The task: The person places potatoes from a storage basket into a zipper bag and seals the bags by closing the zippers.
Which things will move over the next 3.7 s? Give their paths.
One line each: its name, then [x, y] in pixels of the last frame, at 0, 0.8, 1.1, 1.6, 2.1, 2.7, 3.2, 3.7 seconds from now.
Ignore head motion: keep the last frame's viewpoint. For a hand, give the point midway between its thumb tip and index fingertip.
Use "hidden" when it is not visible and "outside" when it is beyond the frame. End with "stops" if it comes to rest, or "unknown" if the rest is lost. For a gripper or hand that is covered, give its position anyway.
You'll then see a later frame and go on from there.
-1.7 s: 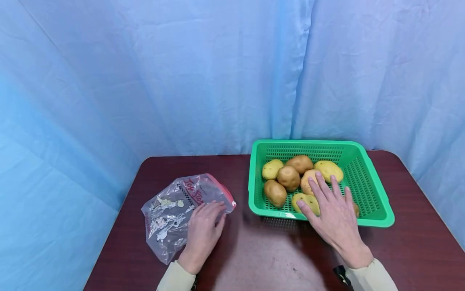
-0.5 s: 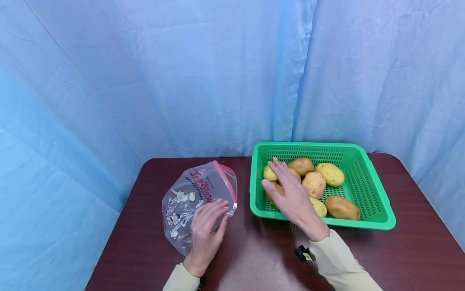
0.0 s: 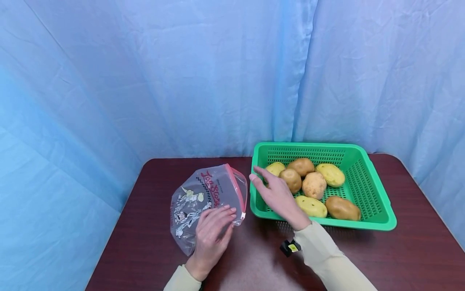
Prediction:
clear zipper bag with red seal: [207, 204] [213, 201] [217, 196] [228, 194] [232, 198] [236, 199] [235, 211] [234, 209]
left hand: [239, 218] [241, 222] [241, 226] [229, 188] [241, 172] [237, 187] [242, 195] [241, 198]
right hand: [256, 170] [252, 180] [254, 177] [260, 176] [265, 180] [272, 186] [270, 191] [290, 179]

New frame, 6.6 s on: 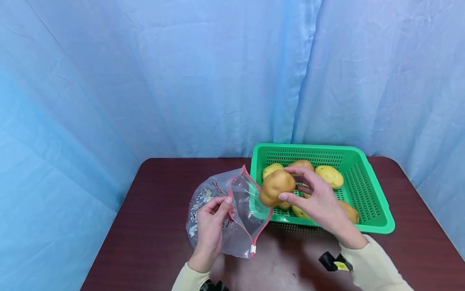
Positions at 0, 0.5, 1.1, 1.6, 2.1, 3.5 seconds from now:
knobbly brown potato: [277, 188] [261, 197] [243, 207] [214, 219] hidden hidden
left hand: [236, 197] [236, 198] [229, 195] [218, 194] [232, 204] [232, 201]
right hand: [285, 181] [270, 194] [249, 197] [270, 195] [274, 191] [300, 162]

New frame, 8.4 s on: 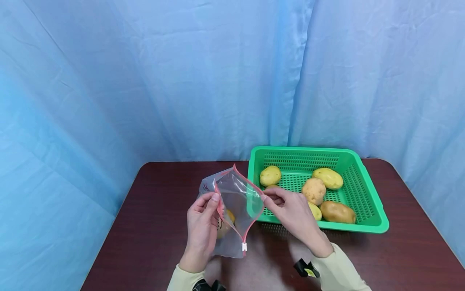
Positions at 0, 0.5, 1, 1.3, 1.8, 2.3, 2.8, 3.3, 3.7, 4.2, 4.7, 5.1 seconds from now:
clear zipper bag with red seal: [230, 213] [221, 203] [231, 213] stops
left hand: [222, 193] [202, 190] [224, 198] stops
right hand: [265, 195] [260, 190] [265, 192] [283, 188] [300, 192] [303, 194] [303, 194] [302, 197] [300, 201] [299, 203] stops

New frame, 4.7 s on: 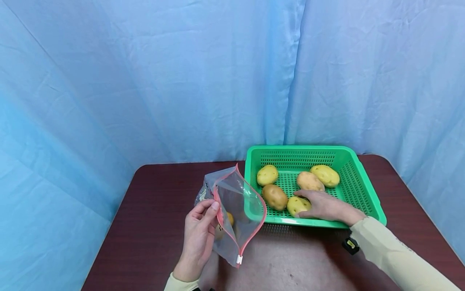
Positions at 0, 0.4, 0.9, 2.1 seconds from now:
yellow potato with dark spots: [302, 207] [302, 207] [302, 198] [296, 190]
left hand: [222, 202] [221, 202] [221, 202] [224, 193]
right hand: [296, 203] [296, 204] [299, 197] [297, 182]

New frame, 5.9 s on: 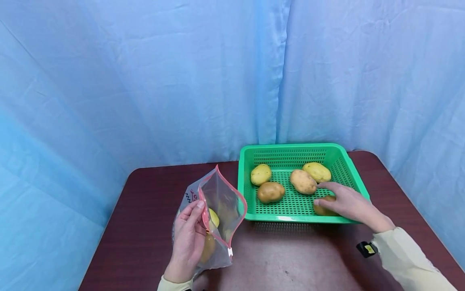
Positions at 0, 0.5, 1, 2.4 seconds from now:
long brown potato: [331, 206] [326, 206] [323, 206] [292, 183]
right hand: [317, 193] [317, 196] [318, 203] [298, 178]

